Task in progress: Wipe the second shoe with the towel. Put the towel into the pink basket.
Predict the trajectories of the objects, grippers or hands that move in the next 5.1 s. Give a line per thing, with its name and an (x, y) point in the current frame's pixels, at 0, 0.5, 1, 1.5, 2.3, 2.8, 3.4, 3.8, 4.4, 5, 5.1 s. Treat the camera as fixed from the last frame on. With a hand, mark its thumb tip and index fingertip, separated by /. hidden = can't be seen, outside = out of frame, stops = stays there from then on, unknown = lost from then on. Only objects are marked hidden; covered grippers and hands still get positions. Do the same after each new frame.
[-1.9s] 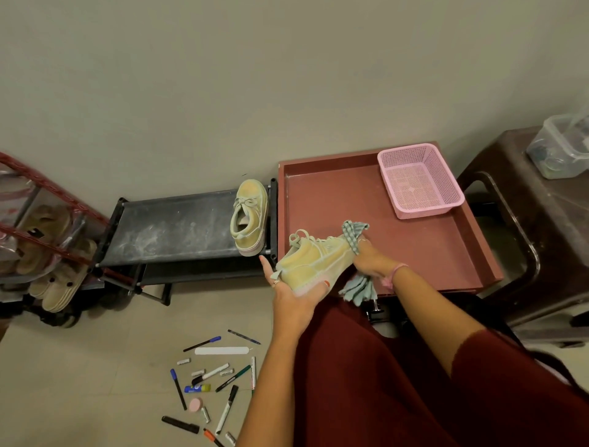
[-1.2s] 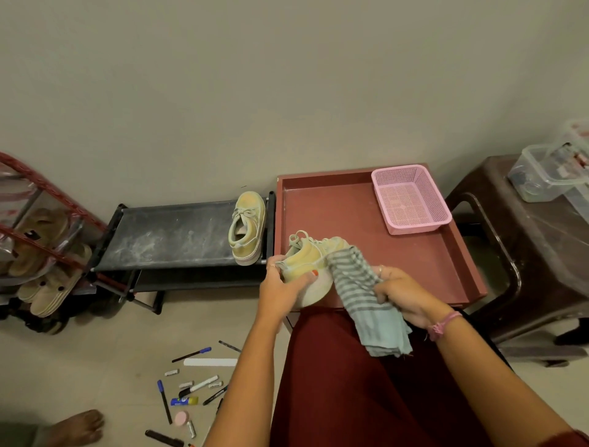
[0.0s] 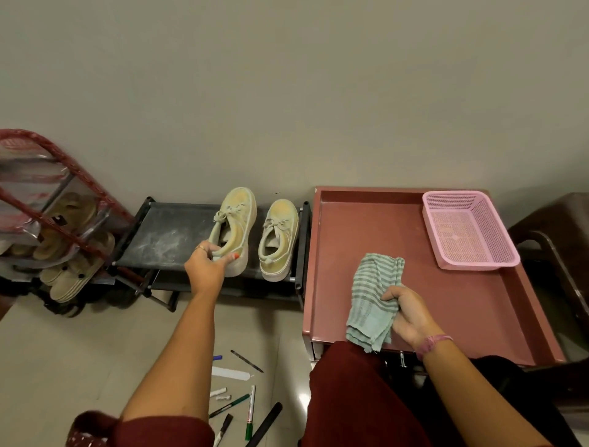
pale yellow sneaker: (233, 229) (247, 236) stops
green striped towel: (375, 300) (373, 304) (380, 297) (425, 287) (484, 291) (486, 243) (462, 230) (462, 229) (461, 230) (460, 231) (456, 230)
left hand: (237, 254)/(224, 255) (254, 260)/(243, 260) (246, 257)/(234, 238) (415, 271)/(412, 281) (462, 279)/(472, 283) (492, 253)/(466, 237) (486, 253)/(463, 259) (498, 266)/(474, 253) (492, 272)/(471, 259) (489, 266)/(474, 262) (487, 267)/(473, 277)
right hand: (380, 302)/(371, 283) (377, 298)/(368, 287) (389, 276)/(372, 276) (443, 261)/(415, 263) (496, 233)/(478, 235) (487, 214)/(486, 207) (470, 221)/(460, 213) (460, 229)/(456, 209) (474, 251)/(452, 216) (443, 236)/(460, 207) (436, 244)/(458, 209)

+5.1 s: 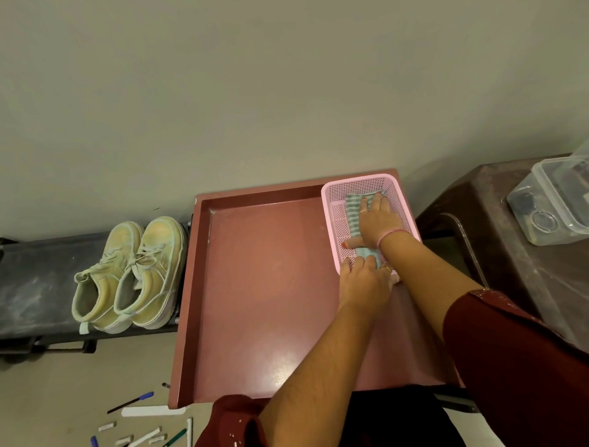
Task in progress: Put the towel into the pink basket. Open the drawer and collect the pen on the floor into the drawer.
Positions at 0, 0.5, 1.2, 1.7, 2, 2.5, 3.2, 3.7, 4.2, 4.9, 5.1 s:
reddish-brown drawer: hidden hidden hidden (312, 415) (312, 415) (310, 398) outside outside outside outside outside
left hand: (389, 276)/(380, 285) (385, 272)/(381, 258) (345, 279)/(351, 270) (254, 340)/(266, 327) (237, 374)/(249, 358) (229, 412)/(238, 395) outside/(270, 428) outside outside outside outside
right hand: (343, 245)/(366, 197) (337, 241)/(364, 195) (369, 240)/(365, 220) (345, 339)/(334, 324) (335, 396)/(327, 398) (335, 428)/(315, 393) outside/(329, 442) outside outside outside outside

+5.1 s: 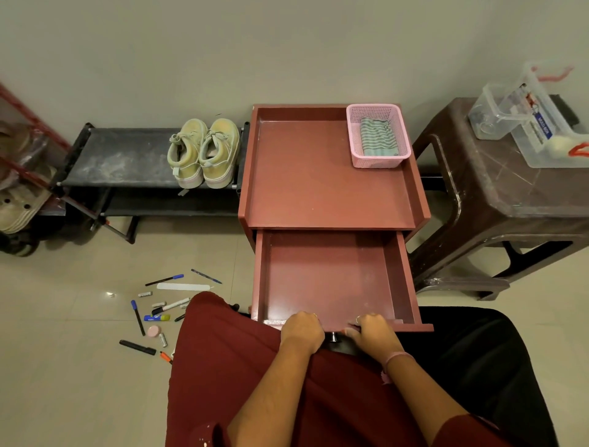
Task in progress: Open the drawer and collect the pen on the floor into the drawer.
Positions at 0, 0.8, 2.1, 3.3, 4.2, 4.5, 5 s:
reddish-brown drawer: (334, 279) (339, 293) (358, 288) stops
white marker with green cap: (178, 330) (178, 330) (178, 330) (178, 330) (163, 277) (152, 272) (152, 270)
white marker with black cap: hidden hidden hidden (185, 325) (173, 319) (180, 301) (199, 289)
left hand: (307, 324)/(306, 325) (329, 367)/(316, 356) (190, 253)/(194, 250) (178, 337)/(177, 333) (176, 320)/(176, 322) (184, 303)/(186, 303) (149, 349)/(147, 354)
right hand: (343, 327)/(356, 330) (347, 363)/(355, 369) (243, 281)/(245, 277) (219, 302)/(218, 303) (197, 297)/(197, 297) (173, 295)/(179, 301) (184, 288)/(191, 291)

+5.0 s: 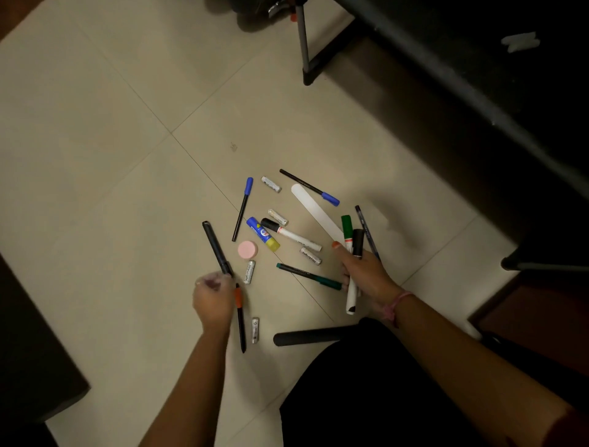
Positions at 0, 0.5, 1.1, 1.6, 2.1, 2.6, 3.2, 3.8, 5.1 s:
white marker with green cap: (349, 249) (343, 252) (355, 238) (356, 239) (353, 237) (366, 234) hidden hidden hidden
white marker with black cap: (354, 271) (355, 274) (362, 261) (362, 259) (349, 259) (379, 259) hidden hidden hidden
black marker: (217, 249) (215, 235) (351, 261) (354, 261) (339, 253) (355, 250) hidden hidden hidden
white marker with black cap: (291, 234) (291, 234) (291, 234) (294, 233) (321, 239) (344, 237) hidden hidden hidden
left hand: (226, 274)/(221, 277) (232, 254)/(231, 260) (284, 243)/(285, 232) (294, 225)/(294, 217) (329, 232)/(324, 236) (368, 246)/(356, 229) unknown
right hand: (333, 244)/(340, 262) (323, 251)/(335, 261) (331, 238)/(336, 243) (332, 237)/(340, 244) (339, 224)/(322, 231) (361, 232)/(346, 231) unknown

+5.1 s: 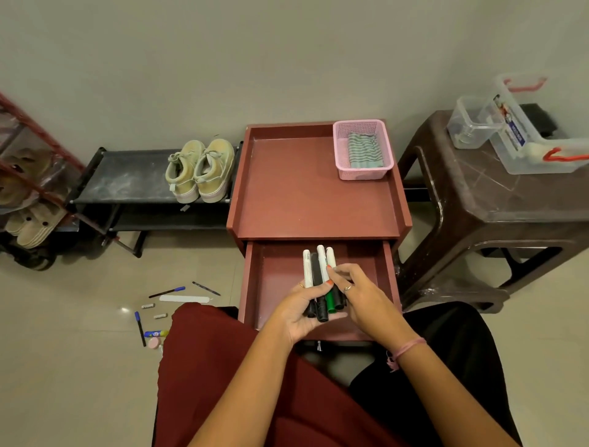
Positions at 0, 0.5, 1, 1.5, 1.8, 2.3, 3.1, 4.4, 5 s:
white marker with green cap: (326, 278) (348, 286) (362, 286) (365, 301) (370, 302) (368, 293) stops
white marker with black cap: (335, 277) (355, 287) (367, 286) (373, 301) (377, 301) (374, 292) stops
black marker: (318, 288) (340, 291) (341, 288) (346, 296) (349, 296) (367, 298) (360, 288) stops
white marker with black cap: (308, 281) (333, 285) (336, 283) (341, 294) (343, 295) (362, 297) (355, 288) stops
left hand: (335, 289)/(335, 278) (355, 300)/(349, 289) (348, 293)/(342, 292) (352, 305)/(341, 302) (351, 309)/(340, 302) (366, 312)/(357, 303) (353, 312)/(355, 308) (131, 297)/(136, 295) (170, 324)/(175, 322)
right hand: (343, 288)/(324, 263) (348, 270)/(351, 253) (361, 275)/(354, 267) (365, 281)/(361, 276) (371, 283)/(367, 283) (370, 274)/(368, 278) (374, 268)/(362, 272) (189, 266)/(190, 271) (209, 278)/(209, 279)

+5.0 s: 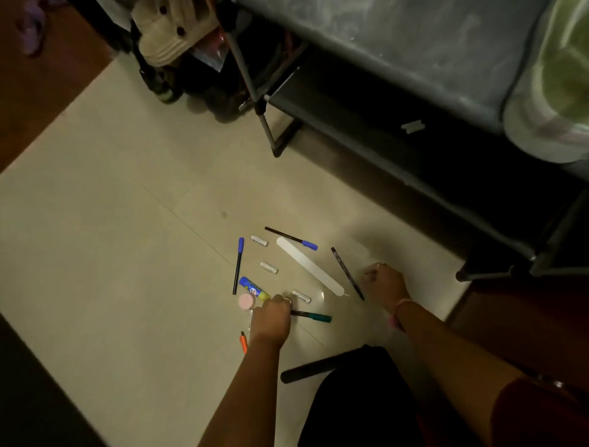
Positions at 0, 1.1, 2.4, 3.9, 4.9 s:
pen with teal cap: (306, 315) (336, 257) (347, 257) hidden hidden
slim dark pen: (348, 273) (339, 250) (353, 251) hidden hidden
black pen with blue cap: (291, 238) (291, 238) (311, 235) hidden hidden
black pen with blue cap: (237, 265) (237, 265) (220, 350) outside hidden
black pen with orange cap: (244, 344) (244, 344) (244, 344) outside hidden
left hand: (280, 306)/(286, 303) (323, 259)/(323, 263) (240, 348)/(232, 359) unknown
right hand: (370, 276)/(366, 274) (330, 241)/(323, 247) (334, 250)/(330, 248) unknown

